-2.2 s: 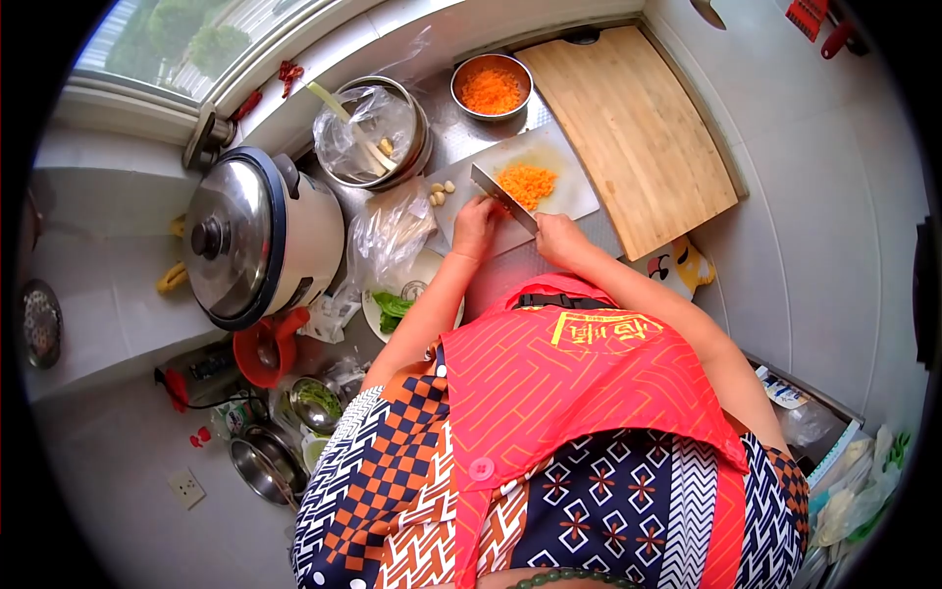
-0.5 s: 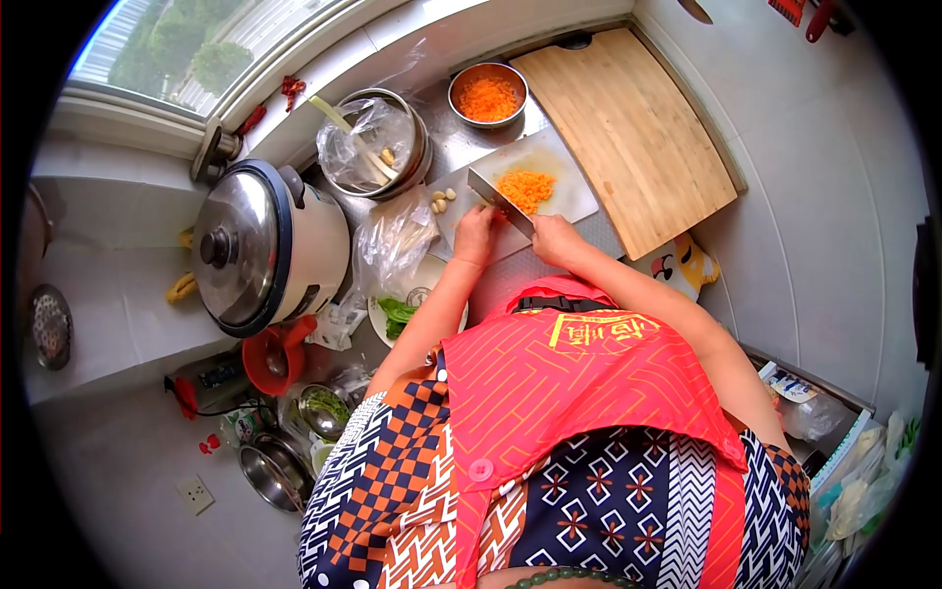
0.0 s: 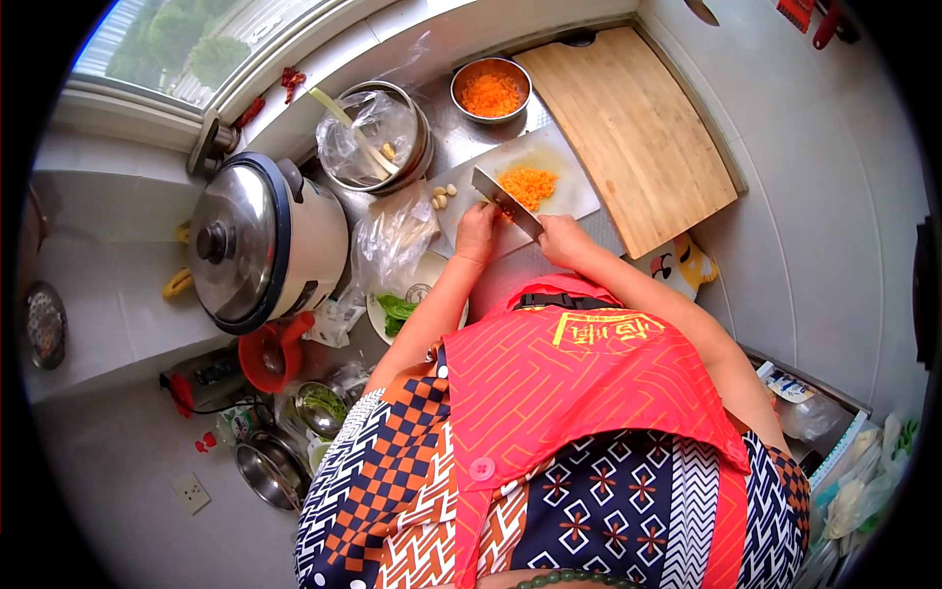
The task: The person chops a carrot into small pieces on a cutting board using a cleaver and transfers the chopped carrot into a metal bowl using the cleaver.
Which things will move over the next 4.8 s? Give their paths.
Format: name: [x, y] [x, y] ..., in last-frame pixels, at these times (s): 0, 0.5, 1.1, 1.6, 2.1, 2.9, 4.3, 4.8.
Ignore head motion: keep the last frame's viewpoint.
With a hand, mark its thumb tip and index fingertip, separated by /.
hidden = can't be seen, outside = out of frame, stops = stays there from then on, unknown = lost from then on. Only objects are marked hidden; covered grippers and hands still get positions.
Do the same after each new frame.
left hand: [497, 217]/[498, 212] [491, 216]/[494, 212] [497, 217]/[493, 213] [494, 219]/[494, 214] [490, 216]/[492, 212] [493, 219]/[493, 213] [460, 208]/[465, 201] [485, 222]/[483, 223]

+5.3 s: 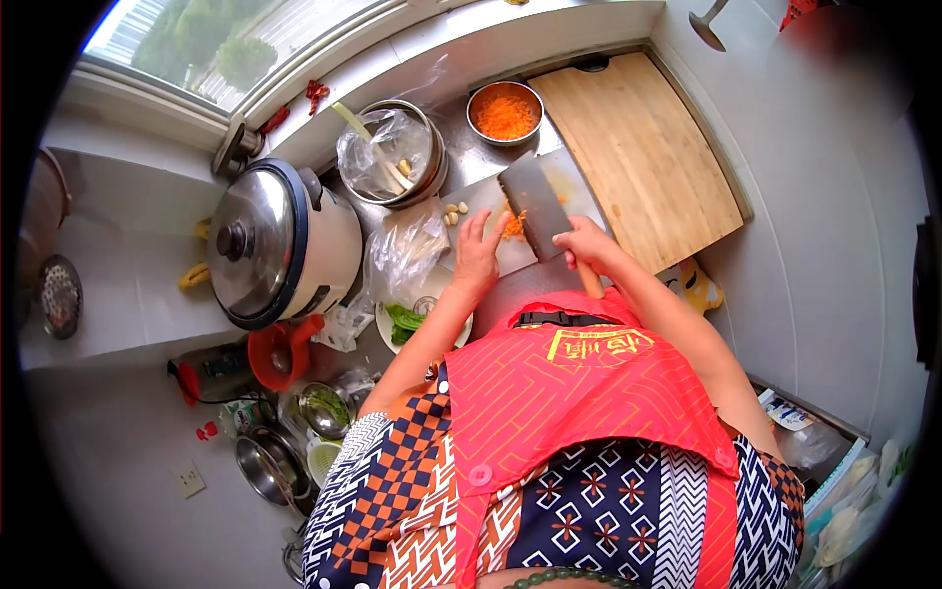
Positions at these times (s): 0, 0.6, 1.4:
steel cleaver with wooden handle: [539, 211] [547, 132] [551, 106]
cut carrot pieces: [514, 225] [499, 112] [506, 113]
left hand: [488, 246]/[507, 217] [501, 166]/[544, 140] [486, 124]/[497, 91]
right hand: [554, 239]/[551, 233] [563, 163]/[560, 157] [572, 134]/[569, 129]

